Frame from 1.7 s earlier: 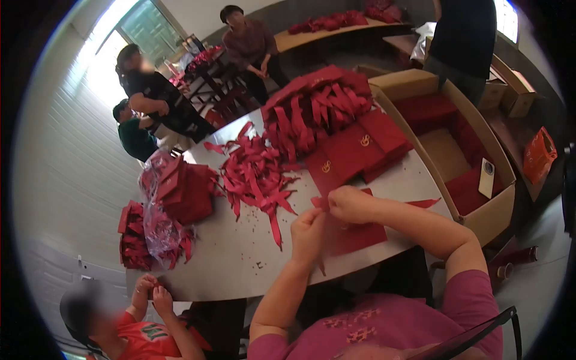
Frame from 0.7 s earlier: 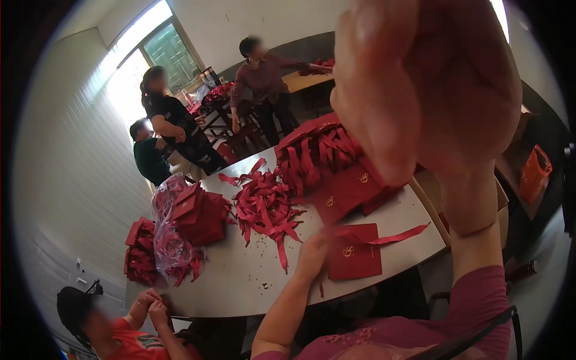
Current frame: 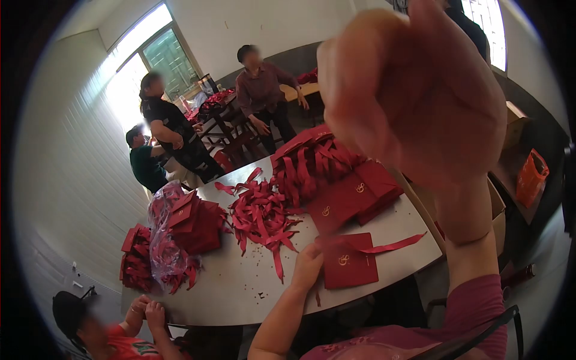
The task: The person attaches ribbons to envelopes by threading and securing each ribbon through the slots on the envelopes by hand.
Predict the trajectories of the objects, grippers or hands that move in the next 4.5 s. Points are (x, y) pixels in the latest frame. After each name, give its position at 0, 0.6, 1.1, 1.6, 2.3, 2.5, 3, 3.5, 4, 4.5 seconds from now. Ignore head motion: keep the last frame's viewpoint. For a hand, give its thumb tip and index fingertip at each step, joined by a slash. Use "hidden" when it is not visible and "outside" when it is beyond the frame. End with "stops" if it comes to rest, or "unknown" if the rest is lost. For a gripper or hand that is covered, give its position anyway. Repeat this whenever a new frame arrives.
red envelope with gold logo: (349, 261) (349, 261) (346, 256) (343, 263) (341, 264) (326, 258) (322, 254) (321, 253) (328, 254) (326, 260)
red satin ribbon: (378, 248) (377, 249) (373, 244) (383, 244) (382, 241) (385, 242) (338, 241) (340, 240) (339, 231) (315, 248)
left hand: (327, 251)/(328, 249) (327, 251)/(328, 248) (322, 248)/(323, 246) (321, 248)/(324, 244) (307, 251)/(309, 254) (291, 246)/(292, 246) (285, 244)/(288, 246) (288, 242)/(286, 244) (290, 238)/(291, 239) (291, 240)/(286, 240)
right hand: (473, 43)/(358, 3) (505, 95)/(471, 70) (385, 99)/(347, 107) (333, 250)/(333, 243) (335, 248)/(336, 245) (344, 245)/(340, 242) (384, 233)/(376, 226) (403, 233)/(398, 232) (377, 198)/(373, 193) (326, 240)/(322, 236)

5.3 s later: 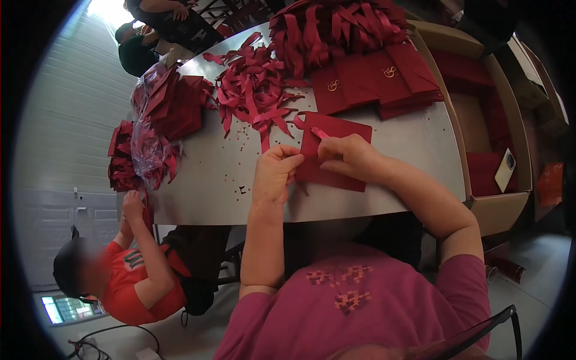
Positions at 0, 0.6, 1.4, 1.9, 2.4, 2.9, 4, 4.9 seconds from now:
red envelope with gold logo: (331, 153) (336, 156) (335, 160) (334, 157) (336, 146) (329, 136) (335, 147) (325, 153)
red satin ribbon: (320, 134) (320, 136) (317, 141) (318, 137) (322, 131) (316, 131) (321, 142) (328, 164)
left hand: (302, 157)/(299, 152) (306, 157)/(304, 147) (308, 171)/(308, 152) (310, 164)/(305, 145) (309, 159)/(307, 150) (305, 161)/(304, 152) (307, 178)/(307, 168) (294, 172)/(292, 166)
right hand: (327, 166)/(325, 160) (328, 162)/(328, 161) (328, 170)/(327, 165) (327, 165)/(327, 163) (322, 161)/(327, 157) (315, 163)/(322, 159) (316, 173)/(321, 166) (325, 140)/(336, 134)

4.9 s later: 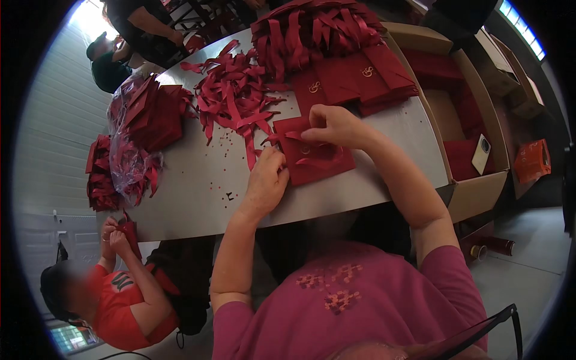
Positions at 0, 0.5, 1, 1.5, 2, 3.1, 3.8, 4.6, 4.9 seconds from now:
red satin ribbon: (317, 160) (315, 158) (303, 155) (300, 153) (293, 134) (289, 137) (284, 140) (279, 150) (275, 147)
left hand: (283, 171)/(282, 165) (285, 169)/(284, 162) (259, 153)/(257, 149) (263, 144)/(261, 141) (248, 150)/(244, 146) (255, 159)/(253, 156) (270, 167)/(269, 163) (251, 160)/(249, 157) (236, 154)/(234, 151)
right hand: (312, 138)/(321, 131) (312, 113)/(311, 116) (307, 118)/(292, 110) (310, 119)/(293, 107) (311, 111)/(295, 110) (299, 137)/(296, 124) (292, 148)/(289, 128) (295, 146)/(297, 127) (299, 140)/(303, 130)

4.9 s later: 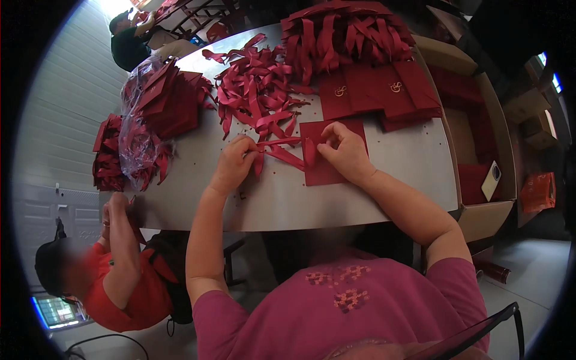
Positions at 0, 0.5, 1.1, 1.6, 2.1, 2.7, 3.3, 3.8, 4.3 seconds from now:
red envelope with gold logo: (332, 153) (333, 153) (336, 154) (333, 153) (299, 99) (323, 97) (321, 97) (313, 96) (315, 94)
red satin ribbon: (295, 152) (291, 154) (299, 161) (291, 178) (271, 157) (306, 151) (309, 155) (306, 156) (310, 153)
left hand: (254, 153)/(252, 151) (250, 163)/(249, 159) (308, 139)/(308, 120) (305, 157)/(303, 136) (264, 122)/(255, 102) (296, 121)/(281, 101) (301, 130)/(290, 110) (293, 125)/(284, 105) (301, 129)/(289, 103)
right hand: (320, 148)/(325, 138) (318, 152)/(324, 140) (314, 149)/(319, 139) (318, 160)/(318, 151) (342, 131)/(363, 106) (337, 123)/(337, 101) (339, 123)/(337, 104) (321, 144)/(318, 125) (326, 135)/(323, 122)

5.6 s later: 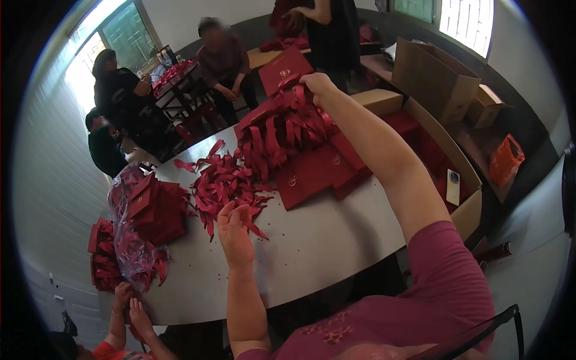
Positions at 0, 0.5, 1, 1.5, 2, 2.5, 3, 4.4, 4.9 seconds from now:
red envelope with gold logo: (286, 72) (276, 109) hidden hidden hidden hidden hidden hidden hidden
red envelope with gold logo: (304, 177) (299, 181) (291, 188) (280, 215) (281, 207) (288, 224) (315, 245) (308, 235) (303, 229)
red satin ribbon: hidden hidden hidden hidden hidden hidden (240, 245) (263, 222) (338, 218)
left hand: (234, 212)/(233, 203) (237, 212)/(238, 208) (261, 211)/(267, 212) (259, 217)/(260, 207) (265, 211)/(265, 201) (274, 227)/(275, 223) (296, 233)/(293, 226) (284, 225)/(283, 220) (276, 219)/(279, 217)
right hand: (297, 76)/(294, 75) (310, 171)/(303, 153) (310, 198)/(301, 183) (302, 234)/(300, 205) (310, 212)/(303, 201) (305, 236)/(302, 224) (242, 224)/(236, 224) (276, 210)/(279, 207) (305, 192)/(300, 187)

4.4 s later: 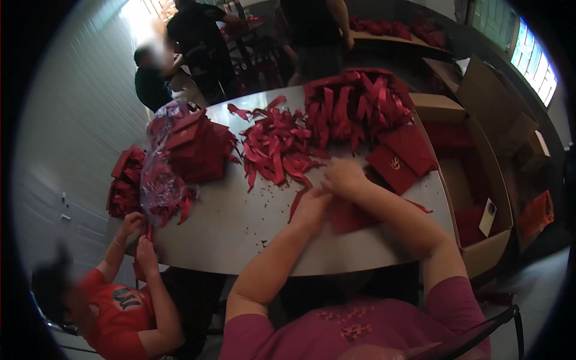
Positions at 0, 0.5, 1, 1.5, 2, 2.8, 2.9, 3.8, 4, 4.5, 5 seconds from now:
red envelope with gold logo: (353, 213) (351, 205) (350, 206) (351, 205) (349, 203) (347, 203) (346, 204) (352, 212) (351, 217) (338, 245) (349, 243)
red satin ribbon: (311, 187) (387, 205) (407, 198) stops
left hand: (331, 197)/(331, 191) (327, 188)/(330, 186) (326, 186)/(327, 183) (332, 186)/(337, 185) (329, 189)/(329, 184) (332, 184)/(330, 187) (326, 179)/(326, 185) (331, 190)/(328, 184) (331, 197)/(329, 190) (318, 220)/(316, 214) (320, 225)/(318, 221)
right hand: (328, 179)/(331, 177) (370, 168)/(366, 162) (347, 193)/(345, 190) (345, 195)/(343, 192) (345, 192)/(344, 189) (344, 193)/(344, 189) (342, 195)/(341, 191) (344, 192)/(345, 190) (348, 196)/(350, 194) (329, 232)/(329, 228) (323, 227)/(321, 226)

